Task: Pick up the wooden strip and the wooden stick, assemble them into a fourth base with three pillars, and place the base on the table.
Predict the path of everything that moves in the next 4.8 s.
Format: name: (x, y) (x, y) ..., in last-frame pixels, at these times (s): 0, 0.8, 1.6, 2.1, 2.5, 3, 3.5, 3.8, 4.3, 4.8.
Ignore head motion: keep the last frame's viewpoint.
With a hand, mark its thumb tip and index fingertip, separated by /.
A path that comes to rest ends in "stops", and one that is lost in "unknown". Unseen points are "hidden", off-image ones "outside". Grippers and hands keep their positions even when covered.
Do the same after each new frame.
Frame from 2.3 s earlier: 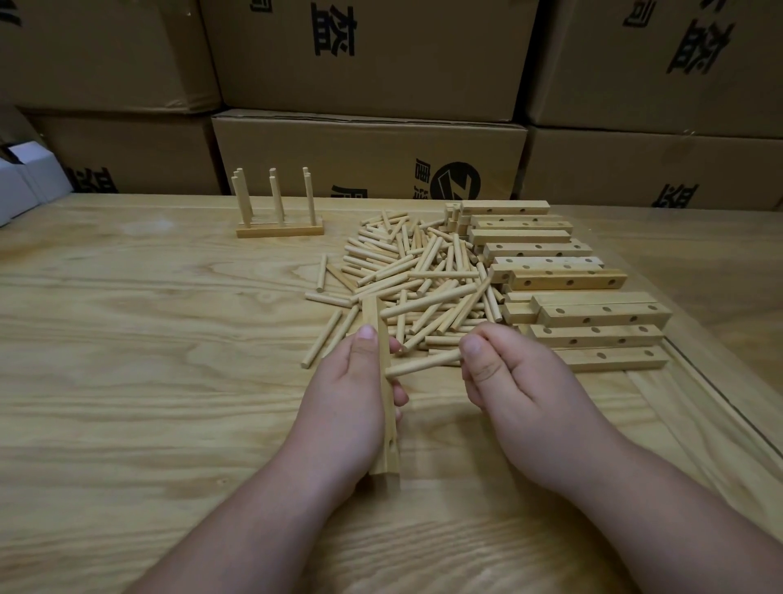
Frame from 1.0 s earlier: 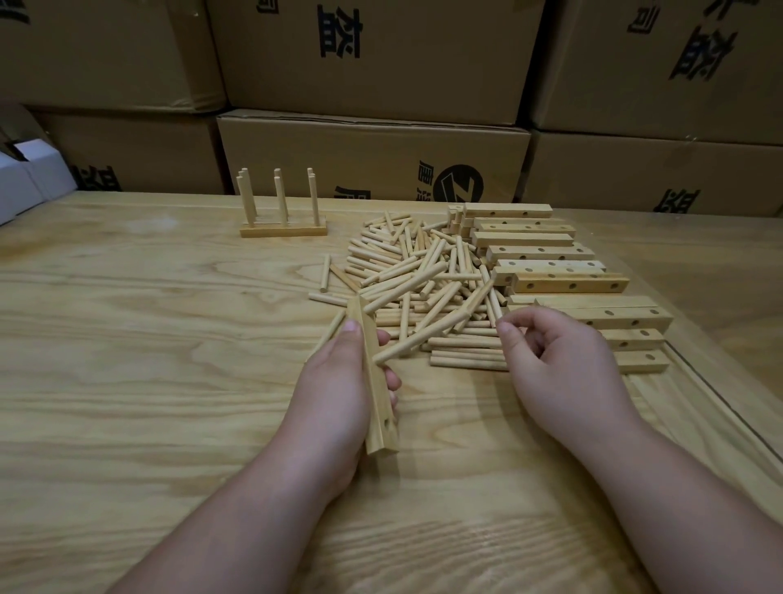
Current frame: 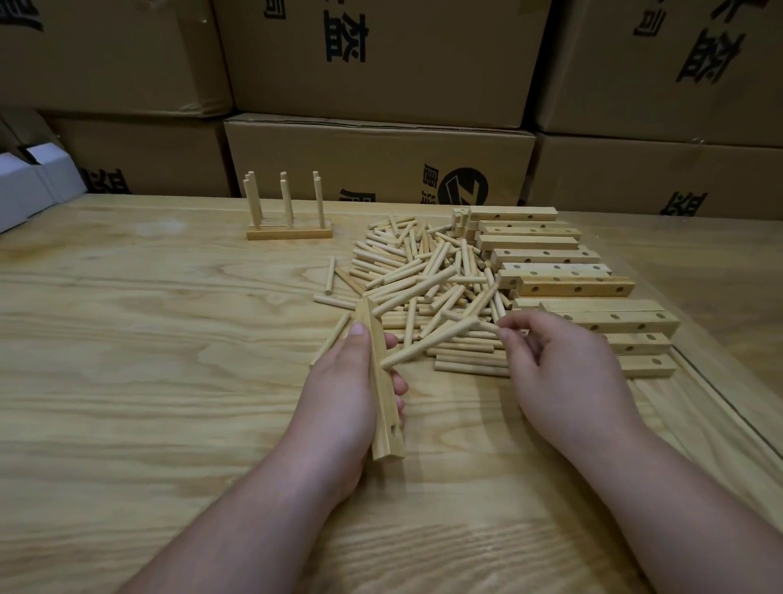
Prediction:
wooden strip with holes: (380, 377) (330, 342) (344, 345) (343, 346) (334, 343) (331, 345) (332, 344) (335, 346) (374, 328) (382, 338)
round wooden stick: (414, 290) (363, 255) (385, 267) (382, 265) (368, 261) (370, 264) (368, 264) (366, 263) (342, 242) (352, 259)
round wooden stick: (428, 342) (379, 314) (398, 329) (396, 327) (386, 319) (385, 323) (385, 323) (386, 322) (396, 271) (412, 285)
round wooden stick: (494, 328) (421, 388) (415, 408) (410, 396) (405, 384) (400, 390) (400, 389) (402, 388) (453, 303) (466, 312)
left hand: (355, 318)/(402, 338) (293, 287)/(351, 297) (305, 296)/(353, 307) (301, 295)/(351, 307) (291, 294)/(342, 305) (291, 298)/(340, 308) (293, 299)/(341, 312) (296, 298)/(344, 309) (342, 299)/(362, 301) (365, 331)/(345, 297)
right hand: (503, 330)/(495, 326) (447, 396)/(441, 393) (432, 414)/(425, 409) (425, 409)/(433, 376) (439, 381)/(435, 366) (436, 390)/(430, 377) (438, 388)/(427, 369) (440, 387)/(431, 365) (451, 369)/(444, 346) (445, 366)/(446, 357)

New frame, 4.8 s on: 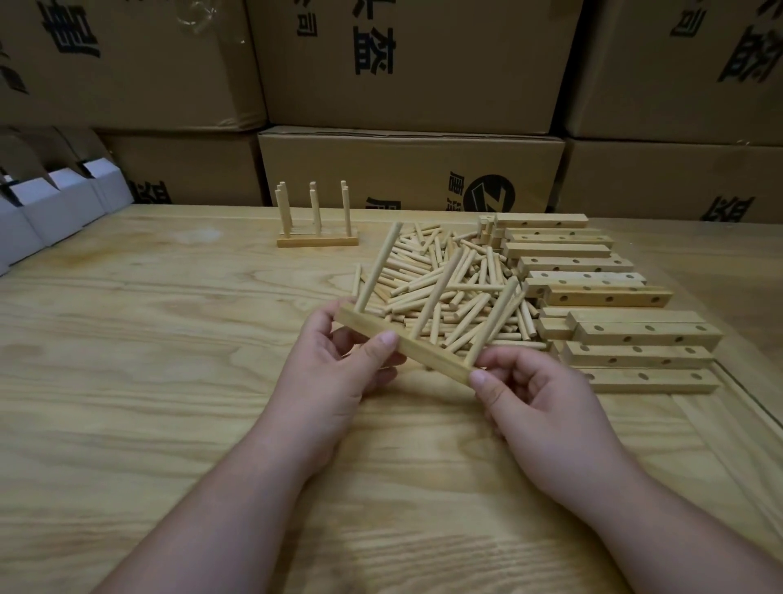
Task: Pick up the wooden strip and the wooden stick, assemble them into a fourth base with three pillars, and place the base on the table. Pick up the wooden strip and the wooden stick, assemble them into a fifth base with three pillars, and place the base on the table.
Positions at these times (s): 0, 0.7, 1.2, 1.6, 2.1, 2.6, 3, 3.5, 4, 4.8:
wooden strip with holes: (406, 345) (405, 377) (291, 271) (310, 257) (318, 246) stops
round wooden stick: (378, 267) (352, 310) (239, 235) (264, 227) (276, 217) stops
round wooden stick: (437, 293) (418, 326) (285, 232) (303, 228) (312, 218) stops
round wooden stick: (492, 321) (478, 338) (326, 231) (339, 229) (345, 219) stops
left hand: (390, 338)/(371, 304) (349, 378)/(342, 354) (259, 277)/(242, 266) (281, 263)/(271, 255) (286, 252)/(277, 249) (290, 247)/(277, 246) (288, 244)/(272, 245) (288, 246)/(272, 255) (287, 265)/(272, 285) (389, 341)/(398, 329)
right hand: (470, 375)/(471, 366) (471, 400)/(475, 388) (464, 407)/(461, 381) (460, 414)/(463, 387) (460, 410)/(470, 389) (456, 404)/(465, 388) (457, 411)/(463, 394) (458, 392)/(463, 385) (466, 388)/(463, 377) (539, 332)/(530, 320)

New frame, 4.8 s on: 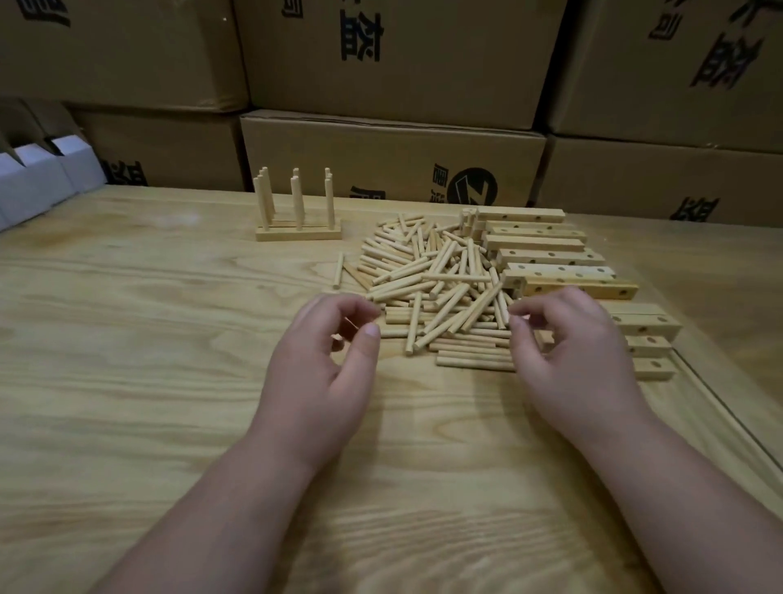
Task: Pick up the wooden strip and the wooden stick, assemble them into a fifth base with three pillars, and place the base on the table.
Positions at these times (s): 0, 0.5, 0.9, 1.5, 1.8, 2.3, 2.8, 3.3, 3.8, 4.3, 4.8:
wooden strip with holes: (630, 325) (616, 325) (616, 330) (452, 345) (393, 358) (333, 326) (361, 351) (372, 394) (376, 409) (382, 415) (398, 412)
round wooden stick: (477, 364) (477, 364) (477, 364) (477, 364) (477, 364) (477, 364) (471, 367) (474, 341) (463, 345) (461, 356) (471, 350)
left hand: (369, 327)/(377, 315) (352, 319)/(374, 323) (351, 318)/(375, 325) (444, 368)/(436, 294) (420, 344)/(423, 302) (347, 327)/(356, 309) (348, 303)/(379, 299) (370, 306)/(410, 323) (384, 321)/(421, 338) (405, 319)/(420, 342) (423, 337)/(443, 343)
right hand: (513, 321)/(506, 310) (567, 338)/(586, 305) (579, 338)/(560, 306) (459, 353)/(448, 320) (426, 377)/(426, 321) (466, 354)/(455, 339) (460, 359)/(457, 359) (460, 347)/(460, 338) (455, 352)/(450, 337) (441, 366)/(441, 355) (448, 357)/(455, 343)

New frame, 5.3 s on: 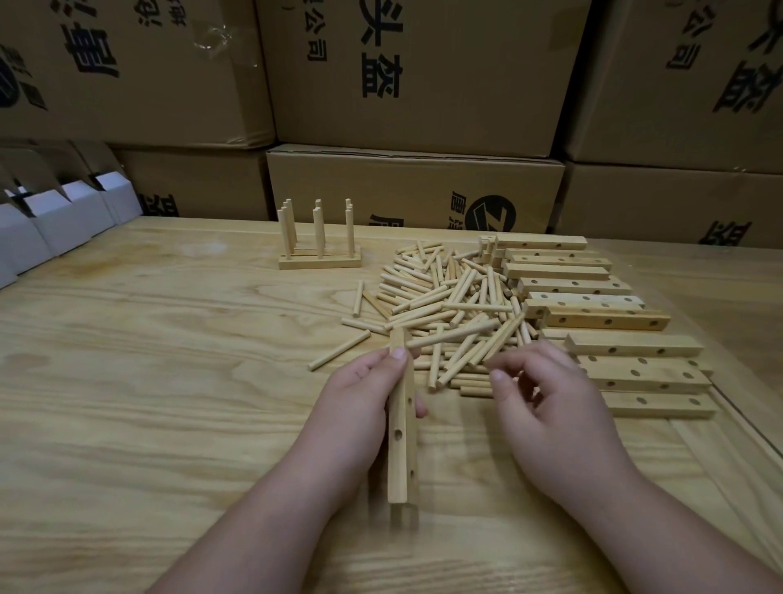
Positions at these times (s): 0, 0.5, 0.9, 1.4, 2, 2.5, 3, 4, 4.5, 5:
wooden strip with holes: (401, 416) (400, 418) (396, 415) (396, 410) (402, 419) (401, 419) (406, 424) (412, 430) stops
round wooden stick: (453, 333) (460, 342) (453, 334) (454, 335) (470, 354) (464, 348) (473, 356) (475, 377) (481, 372) (480, 380)
round wooden stick: (487, 393) (492, 395) (484, 407) (467, 403) (456, 413) (460, 417) (461, 428) (450, 436) (454, 436) (458, 438)
left hand: (398, 346)/(425, 360) (402, 347)/(423, 361) (393, 344)/(419, 365) (399, 340)/(423, 351) (416, 349)/(439, 352) (405, 347)/(434, 357) (398, 343)/(436, 364) (417, 353)/(434, 388) (413, 351)/(426, 394) (420, 353)/(426, 398)
right hand: (490, 370)/(481, 368) (472, 400)/(476, 392) (478, 401)/(465, 387) (458, 409)/(439, 393) (454, 415)/(428, 400) (438, 424)/(431, 403) (428, 426)/(423, 422) (434, 429)/(465, 445) stops

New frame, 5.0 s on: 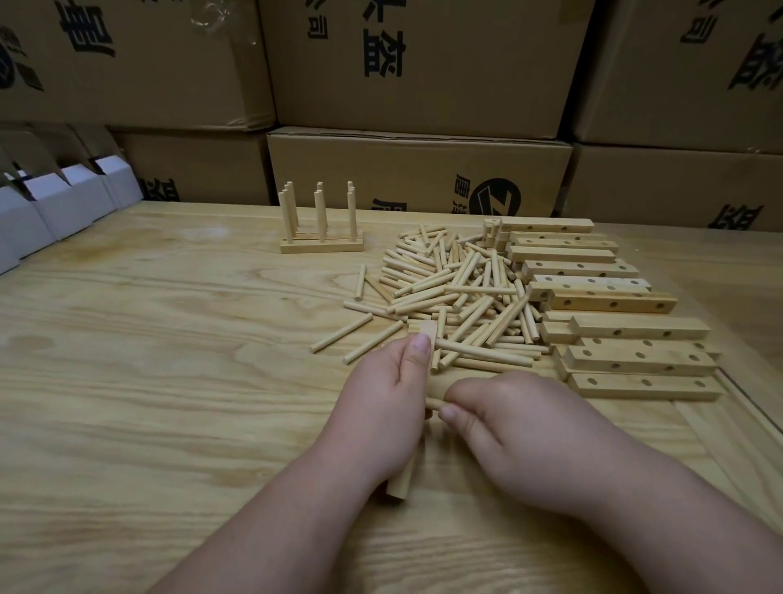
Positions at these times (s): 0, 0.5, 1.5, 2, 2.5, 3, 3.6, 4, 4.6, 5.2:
wooden strip with holes: (420, 410) (420, 412) (413, 400) (406, 362) (380, 353) (378, 350) (381, 349) (382, 347) (387, 347) (399, 355)
round wooden stick: (483, 353) (484, 354) (484, 346) (444, 291) (410, 271) (409, 269) (410, 269) (416, 267) (434, 282) (455, 296)
round wooden stick: (460, 412) (461, 412) (462, 401) (461, 337) (419, 306) (418, 306) (421, 306) (430, 313) (445, 334) (456, 352)
round wooden stick: hidden hidden hidden hidden (491, 366) (501, 385) (501, 387) (446, 388) (446, 407) (452, 418)
left hand: (422, 333)/(428, 378) (423, 332)/(428, 375) (419, 321)/(446, 352) (395, 326)/(425, 340) (366, 320)/(399, 328) (365, 314)/(407, 328) (366, 310)/(407, 323) (359, 308)/(400, 310) (372, 309)/(405, 326) (385, 317)/(415, 336)
right hand: (436, 408)/(468, 426) (434, 408)/(466, 427) (439, 399)/(453, 417) (497, 335)/(488, 310) (490, 368)/(478, 352) (492, 372)/(481, 361) (492, 370)/(489, 365) (456, 393)/(442, 387) (435, 412)/(430, 408) (430, 423)/(424, 420)

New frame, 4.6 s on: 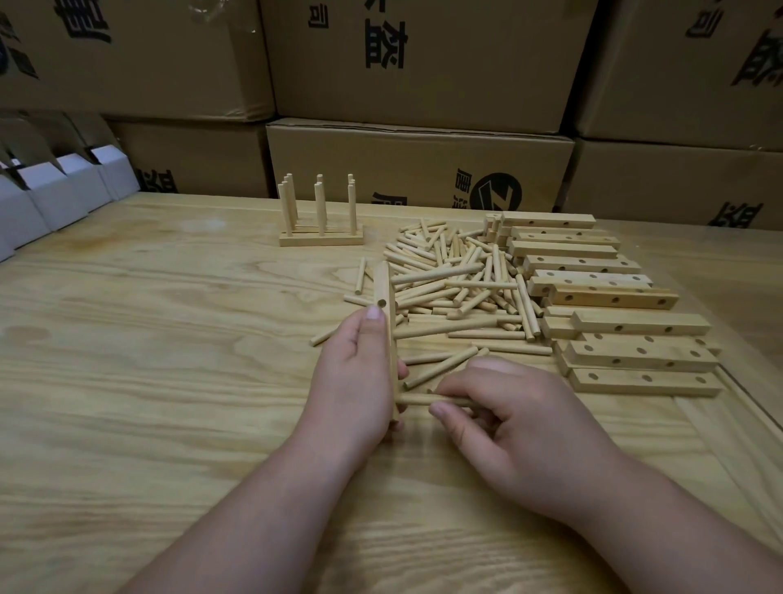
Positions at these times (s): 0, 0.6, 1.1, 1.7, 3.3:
round wooden stick: (437, 274) (457, 290) (453, 284) (413, 257) hidden
round wooden stick: (447, 327) (458, 346) (455, 341) (433, 304) hidden
round wooden stick: (448, 400) (453, 411) (450, 411) (452, 367) hidden
left hand: (373, 302)/(406, 320) (386, 309)/(416, 329) (383, 307)/(419, 313) (368, 302)/(396, 299) unknown
right hand: (436, 405)/(432, 401) (432, 416)/(425, 414) (426, 413)/(417, 412) (440, 371)/(457, 309) unknown

